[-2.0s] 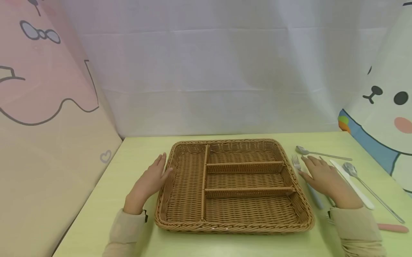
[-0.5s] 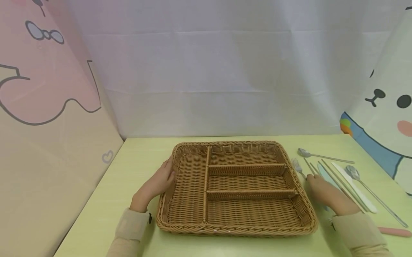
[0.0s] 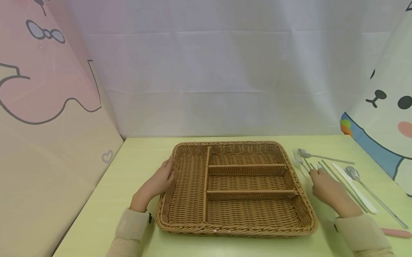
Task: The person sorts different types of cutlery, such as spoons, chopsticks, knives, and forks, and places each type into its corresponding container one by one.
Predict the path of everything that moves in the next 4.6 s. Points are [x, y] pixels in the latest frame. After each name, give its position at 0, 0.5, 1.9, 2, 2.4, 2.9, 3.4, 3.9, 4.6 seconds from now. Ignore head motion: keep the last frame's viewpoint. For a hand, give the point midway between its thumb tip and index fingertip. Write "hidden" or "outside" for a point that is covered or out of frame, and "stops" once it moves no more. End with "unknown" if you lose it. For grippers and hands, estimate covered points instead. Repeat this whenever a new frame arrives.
fork with light blue handle: [311, 178] [306, 165] [257, 198] [255, 200] [254, 208] [255, 210] [253, 212] stops
right hand: [313, 180] [310, 171] [269, 201] [267, 203] [262, 207] [261, 208] [259, 211] [262, 210] [273, 201]

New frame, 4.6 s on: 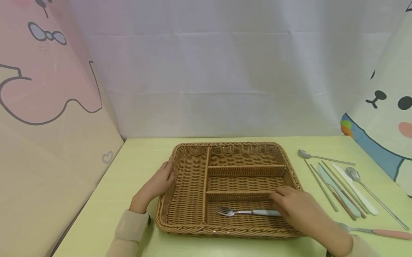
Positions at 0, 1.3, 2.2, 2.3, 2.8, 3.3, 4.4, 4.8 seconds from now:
metal chopstick with brown handle: [321, 185] [321, 185] [319, 184] [319, 185] [319, 182] [313, 170] [273, 170] [263, 176]
right hand: [272, 202] [317, 182] [323, 189] [323, 189] [325, 188] [319, 178] [281, 174] [273, 177]

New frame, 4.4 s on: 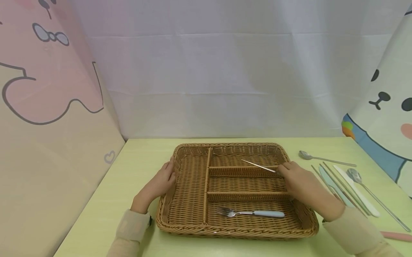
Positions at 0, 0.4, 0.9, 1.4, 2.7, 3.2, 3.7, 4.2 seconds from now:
metal chopstick with brown handle: [274, 171] [264, 176] [261, 183] [260, 187] [256, 191] stops
right hand: [282, 175] [274, 178] [269, 183] [270, 188] [273, 184] [292, 173] [316, 177] [330, 186]

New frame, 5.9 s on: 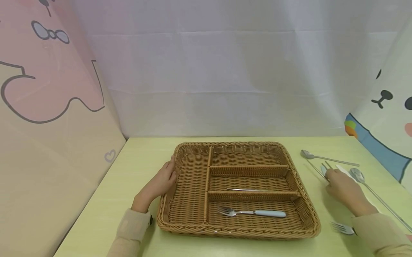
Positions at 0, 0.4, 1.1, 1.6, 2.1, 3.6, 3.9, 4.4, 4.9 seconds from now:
metal chopstick with brown handle: [327, 181] [319, 174] [296, 167] [280, 168] [270, 174] [261, 187] stops
right hand: [328, 184] [319, 176] [298, 170] [282, 170] [271, 173] [266, 191] [267, 191] [269, 184] [281, 171]

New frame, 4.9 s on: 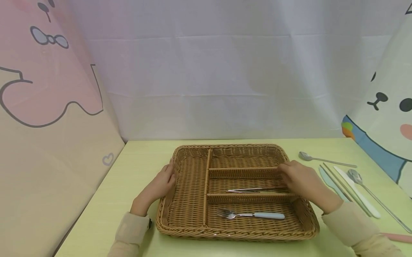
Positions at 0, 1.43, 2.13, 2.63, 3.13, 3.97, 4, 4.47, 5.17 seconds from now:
pale teal knife: [339, 192] [337, 190] [337, 191] [336, 190] [333, 184] [312, 161] [310, 160] [294, 153] [267, 147]
right hand: [280, 173] [333, 187] [334, 187] [336, 187] [331, 185] [310, 165] [308, 164] [294, 155] [265, 147]

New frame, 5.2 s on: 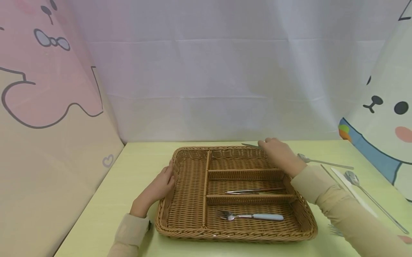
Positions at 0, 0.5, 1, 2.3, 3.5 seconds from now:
pale teal knife: [265, 148] [251, 151] [245, 158] [248, 169] [248, 169]
right hand: [264, 148] [249, 153] [242, 160] [245, 164] [278, 155]

